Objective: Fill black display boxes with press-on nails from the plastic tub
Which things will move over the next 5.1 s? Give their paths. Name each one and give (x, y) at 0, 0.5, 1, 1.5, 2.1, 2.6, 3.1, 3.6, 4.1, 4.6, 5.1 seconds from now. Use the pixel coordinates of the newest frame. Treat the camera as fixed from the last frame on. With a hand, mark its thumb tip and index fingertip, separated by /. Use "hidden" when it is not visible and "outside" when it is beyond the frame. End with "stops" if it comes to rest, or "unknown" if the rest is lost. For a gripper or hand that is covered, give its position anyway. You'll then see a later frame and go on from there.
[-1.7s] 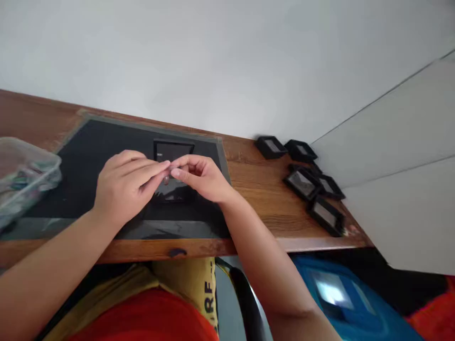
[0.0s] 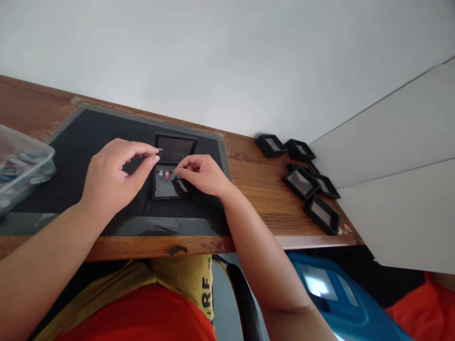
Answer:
silver glitter press-on nail: hidden hidden hidden hidden (167, 179) (172, 170) (170, 171) (169, 173) (165, 180) (167, 181) (169, 181)
left hand: (154, 156)/(159, 154) (152, 153)/(158, 147) (147, 150)/(148, 134) (162, 172)/(167, 164) (167, 171)/(167, 163) (171, 176)/(161, 179) (169, 173)/(166, 175) (167, 168)/(165, 169) (171, 173)/(165, 153) (172, 178)/(168, 155) (173, 174)/(167, 154)
right hand: (174, 171)/(176, 175) (173, 171)/(178, 171) (170, 176)/(178, 167) (166, 175)/(175, 171) (162, 185)/(168, 177) (168, 177)/(177, 168) (167, 179)/(174, 171) (161, 184)/(170, 180) (160, 188)/(166, 171) (160, 190)/(165, 179) (163, 195)/(171, 177)

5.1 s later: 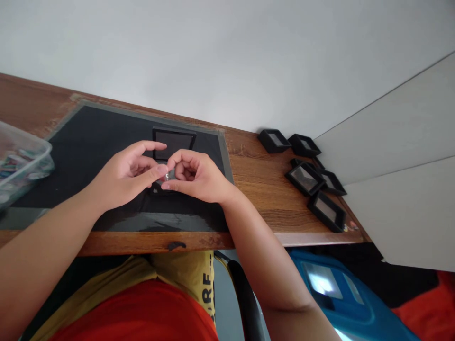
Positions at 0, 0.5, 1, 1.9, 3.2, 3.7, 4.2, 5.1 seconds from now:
silver glitter press-on nail: (167, 176) (161, 179) (161, 180) (162, 180) hidden (159, 184) (161, 188) hidden
left hand: (171, 169)/(166, 150) (153, 148)/(151, 146) (153, 156)/(151, 158) (159, 184)/(159, 177) (160, 184)/(159, 183) (153, 182)/(149, 187) (157, 192)/(160, 185) (160, 179)/(156, 176)
right hand: (160, 190)/(169, 172) (157, 187)/(164, 177) (166, 179)/(174, 171) (181, 169)/(179, 170) (178, 176)/(176, 169) (179, 173)/(177, 167) (177, 173)/(177, 166) (178, 169)/(179, 165)

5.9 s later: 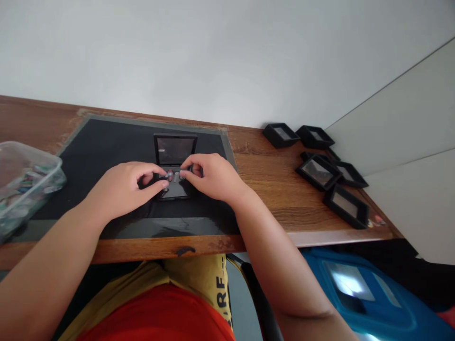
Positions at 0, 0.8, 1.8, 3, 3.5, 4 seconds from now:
left hand: (165, 182)/(162, 179) (160, 178)/(160, 182) (164, 178)/(162, 174) stops
right hand: (183, 174)/(183, 173) (172, 181)/(168, 177) (176, 176)/(173, 172) (172, 181)/(168, 174) (176, 177)/(172, 171) (188, 180)/(186, 174)

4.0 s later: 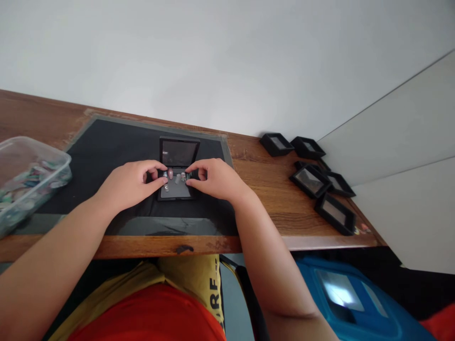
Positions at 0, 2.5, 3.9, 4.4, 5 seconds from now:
left hand: (167, 178)/(166, 173) outside/(1, 160) (18, 180)/(19, 179) (7, 187)/(19, 185) outside/(14, 182)
right hand: (188, 182)/(187, 176) (190, 170)/(195, 174) (183, 176)/(190, 170) (184, 174)/(189, 163) (187, 171)/(191, 168)

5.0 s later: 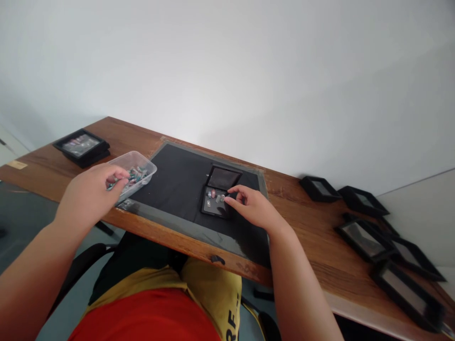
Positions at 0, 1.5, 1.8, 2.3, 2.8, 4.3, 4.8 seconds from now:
grey-green press-on nail: hidden (182, 185) (209, 199) (213, 207) stops
left hand: (124, 178)/(126, 178) (180, 186)/(176, 178) (207, 197)/(204, 191) (214, 206)/(207, 189) (203, 194)/(199, 187) unknown
right hand: (226, 197)/(227, 195) (224, 199)/(226, 197) (220, 206)/(218, 199) (213, 213)/(210, 205) (216, 208)/(214, 202) (225, 196)/(226, 192) (226, 194)/(227, 194)

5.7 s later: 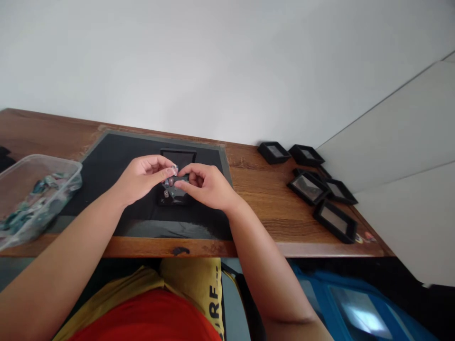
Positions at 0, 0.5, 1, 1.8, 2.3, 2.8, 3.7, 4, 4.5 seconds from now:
dark teal press-on nail: hidden hidden (180, 178) (186, 164) (3, 162) hidden hidden hidden hidden
pink and white jeweled press-on nail: (175, 170) (178, 177) (175, 174) (171, 169) hidden hidden (172, 165) (184, 178) (183, 192)
left hand: (179, 172)/(173, 170) (181, 176)/(177, 176) (179, 174)/(176, 175) (171, 166)/(170, 171) unknown
right hand: (174, 183)/(178, 180) (171, 184)/(179, 181) (171, 185)/(179, 178) (179, 171)/(189, 170) outside/(25, 173) (102, 145)/(113, 146) (171, 170)/(173, 162) (181, 182)/(184, 178) (184, 198)/(181, 193)

